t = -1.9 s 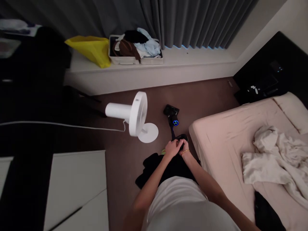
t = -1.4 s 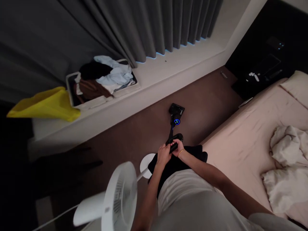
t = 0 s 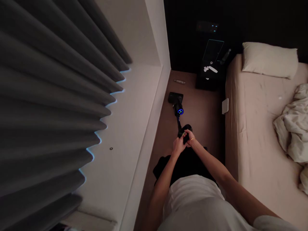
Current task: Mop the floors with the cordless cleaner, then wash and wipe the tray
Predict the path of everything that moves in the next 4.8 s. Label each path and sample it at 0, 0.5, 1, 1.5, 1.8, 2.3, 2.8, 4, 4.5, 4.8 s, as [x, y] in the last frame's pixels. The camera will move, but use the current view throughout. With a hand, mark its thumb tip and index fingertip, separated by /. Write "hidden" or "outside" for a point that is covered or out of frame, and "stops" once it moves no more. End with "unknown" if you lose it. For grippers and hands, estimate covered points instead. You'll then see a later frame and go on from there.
black cordless floor cleaner: [180, 111] [182, 76] [184, 56] [188, 46] [187, 43] [182, 39] [180, 38] [180, 41] [185, 48] [188, 46]
small flat grey strip: [180, 81] [181, 57] [180, 37] [178, 61] [178, 61] [178, 61] [178, 61] [178, 61] [170, 32] [172, 32]
left hand: [186, 143]/[184, 137] [185, 102]/[184, 100] [198, 79]/[195, 79] [211, 58]/[209, 60] [202, 61]/[200, 62] [183, 56]/[184, 57] [178, 51]/[180, 54] [177, 61]/[177, 63] [195, 65]/[198, 64] [200, 63]/[201, 65]

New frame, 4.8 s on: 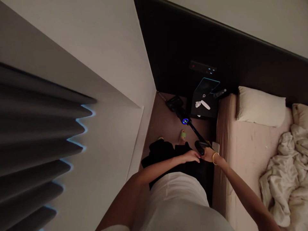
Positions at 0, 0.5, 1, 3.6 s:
black cordless floor cleaner: [183, 118] [192, 107] [195, 108] [192, 203]
crumpled white tissue: [198, 104] [198, 104] [198, 104] outside
small flat grey strip: [161, 96] [168, 93] [157, 98] [157, 98]
left hand: [199, 162]/[200, 159] [206, 130]/[206, 130] [197, 130]/[198, 130] outside

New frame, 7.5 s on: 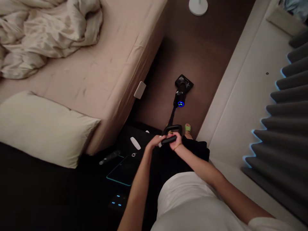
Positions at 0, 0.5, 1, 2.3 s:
black cordless floor cleaner: [180, 104] [186, 104] [189, 143] [167, 47]
crumpled white tissue: [160, 144] [173, 163] [186, 182] [152, 75]
right hand: [173, 132]/[175, 134] [188, 133]/[188, 136] [201, 199]/[202, 206] [166, 72]/[167, 76]

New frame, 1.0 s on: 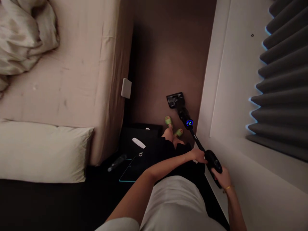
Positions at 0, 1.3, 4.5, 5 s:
black cordless floor cleaner: [189, 123] [135, 21] outside outside
crumpled white tissue: [195, 159] [129, 59] outside outside
left hand: [209, 165]/[203, 161] [132, 55]/[134, 61] outside outside
right hand: [212, 168]/[214, 174] [143, 50]/[145, 55] outside outside

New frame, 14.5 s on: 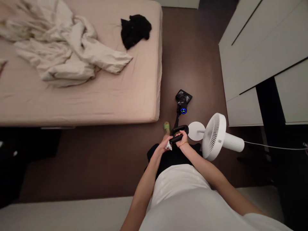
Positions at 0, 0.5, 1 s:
black cordless floor cleaner: [182, 110] [193, 74] [215, 42]
right hand: [180, 131]/[182, 134] [188, 89]/[189, 92] [211, 57]/[212, 59]

